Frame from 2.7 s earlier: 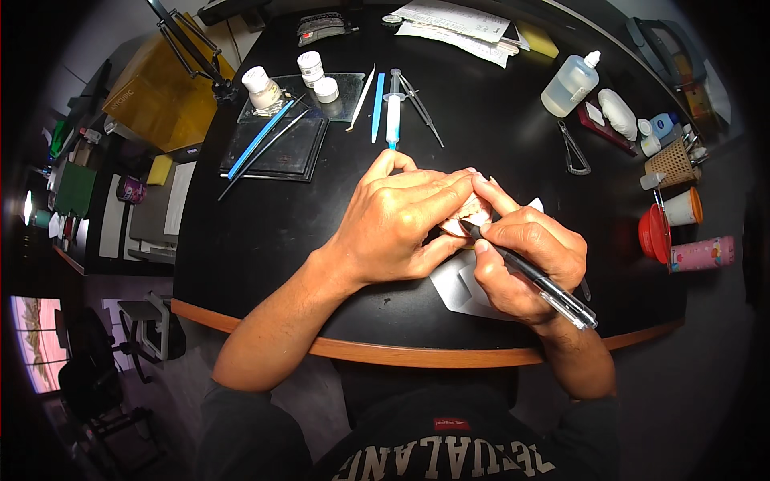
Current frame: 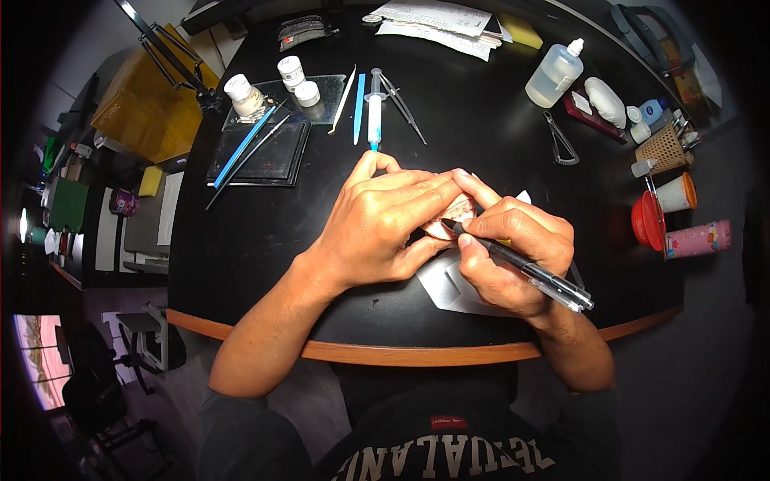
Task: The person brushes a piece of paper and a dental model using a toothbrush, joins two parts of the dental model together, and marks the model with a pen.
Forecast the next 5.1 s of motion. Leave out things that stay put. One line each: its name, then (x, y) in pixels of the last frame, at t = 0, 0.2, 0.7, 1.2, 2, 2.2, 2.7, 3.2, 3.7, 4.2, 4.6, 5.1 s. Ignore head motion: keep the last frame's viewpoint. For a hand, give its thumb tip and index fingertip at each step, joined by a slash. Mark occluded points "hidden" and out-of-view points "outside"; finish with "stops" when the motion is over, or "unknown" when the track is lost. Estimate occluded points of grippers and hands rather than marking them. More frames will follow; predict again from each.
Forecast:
black pen: hidden (520, 263) (519, 266) (550, 255) (519, 242) (516, 242) (518, 245) (519, 224) (505, 234) (498, 244) (473, 246) hidden
upper jaw dental model: (458, 206) (458, 206) (457, 207) (445, 185) (414, 156) (414, 156) (415, 158) (405, 143) (390, 143) (385, 142) (380, 121) (443, 120)
lower jaw dental model: (443, 227) (442, 227) (443, 227) (445, 211) (419, 178) (419, 179) (422, 179) (415, 162) (376, 117) (372, 115) (367, 101) hidden
left hand: (443, 237)/(465, 183) (444, 237)/(464, 183) (443, 236)/(463, 185) (446, 236)/(455, 164) (414, 198)/(422, 128) (414, 198)/(422, 127) (416, 200)/(424, 130) (418, 187)/(411, 121) (335, 116)/(386, 116) (327, 117)/(379, 114) (357, 110)/(379, 99) (454, 153)/(438, 135)

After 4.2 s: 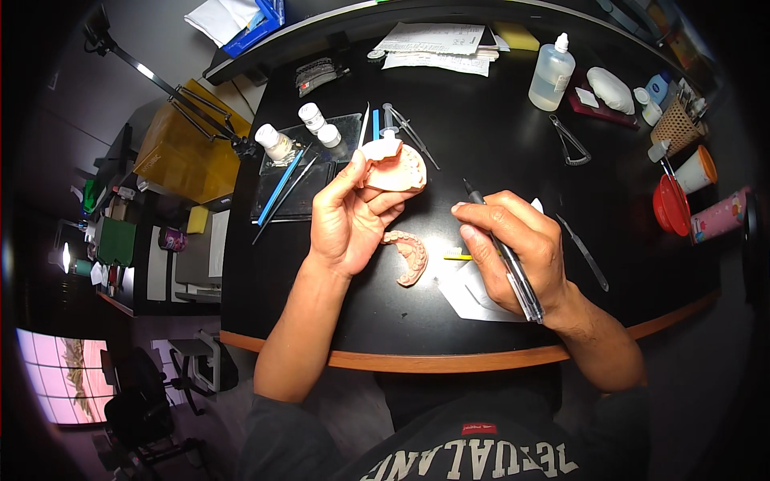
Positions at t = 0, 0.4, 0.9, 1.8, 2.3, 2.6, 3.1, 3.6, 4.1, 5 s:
black pen: (504, 251) (489, 256) hidden hidden hidden hidden hidden hidden hidden hidden
upper jaw dental model: (398, 172) (389, 154) (446, 144) (446, 139) (431, 144) (441, 148) hidden hidden hidden hidden
left hand: (344, 157)/(389, 147) (367, 148)/(387, 134) (462, 172)/(445, 158) (466, 167)/(461, 164) (447, 173)/(438, 164) (456, 177)/(444, 167) (475, 186)/(461, 176) (493, 194)/(481, 187) (495, 189)/(486, 181) (501, 191)/(487, 181)
right hand: (468, 230)/(461, 211) (462, 253)/(456, 231) (478, 225)/(472, 211) (483, 198)/(479, 178) (487, 190)/(483, 157) (487, 183)/(489, 149) (497, 188)/(499, 163) (506, 182)/(519, 166) (506, 181)/(519, 167) (501, 189)/(515, 170)

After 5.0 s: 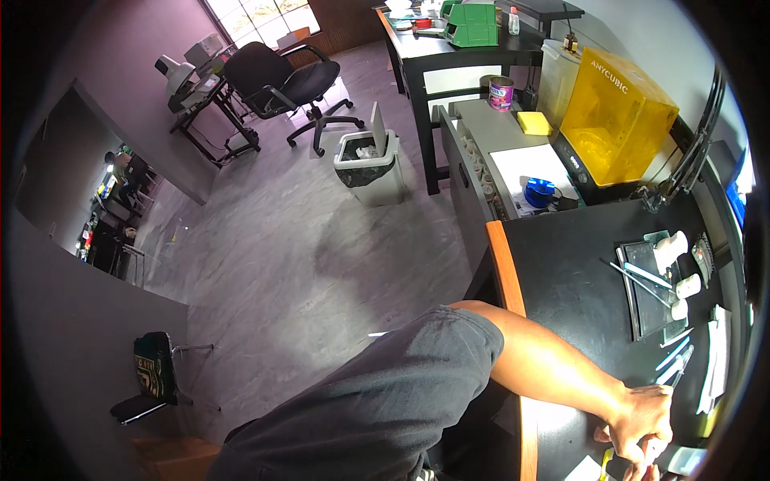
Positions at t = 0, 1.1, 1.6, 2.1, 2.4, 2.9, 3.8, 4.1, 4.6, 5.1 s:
upper jaw dental model: hidden (658, 438) (656, 424) (649, 430) (655, 423) (671, 413) (660, 437) (659, 438) stops
lower jaw dental model: hidden hidden (645, 429) (637, 439) (646, 433) (664, 419) (648, 454) stops
left hand: (635, 463)/(642, 450) (633, 457)/(645, 441) (637, 444)/(667, 428) (622, 443)/(662, 427) (634, 440)/(665, 420) (657, 431)/(672, 416) (652, 440)/(674, 426) (651, 441)/(673, 421) (637, 446)/(670, 424) (631, 446)/(668, 427)
right hand: (643, 467)/(649, 468) (641, 468)/(648, 462) (640, 453)/(650, 449) (640, 453)/(647, 450) (643, 456)/(648, 453) (637, 451)/(645, 449) (649, 464)/(655, 455) (651, 465)/(656, 456) (649, 462)/(653, 456) (648, 465)/(652, 462)

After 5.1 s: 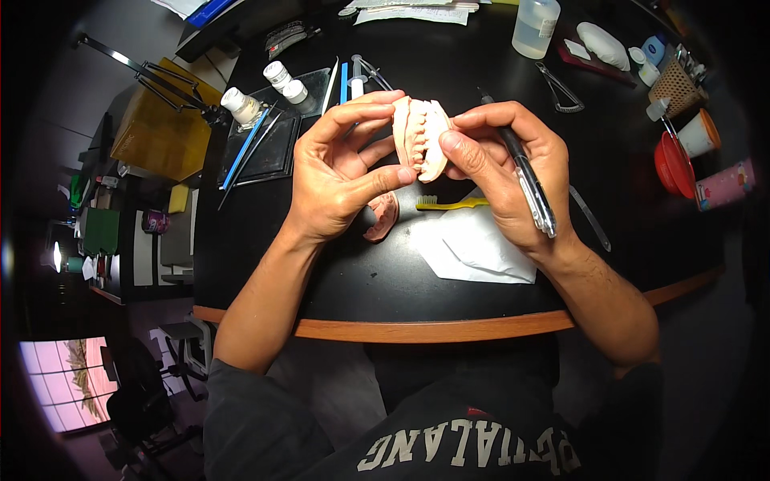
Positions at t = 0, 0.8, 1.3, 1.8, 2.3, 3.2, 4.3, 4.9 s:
right hand: (445, 140)/(453, 125) (444, 141)/(454, 138) (443, 142)/(453, 139) (443, 145)/(452, 142) (446, 142)/(453, 139) stops

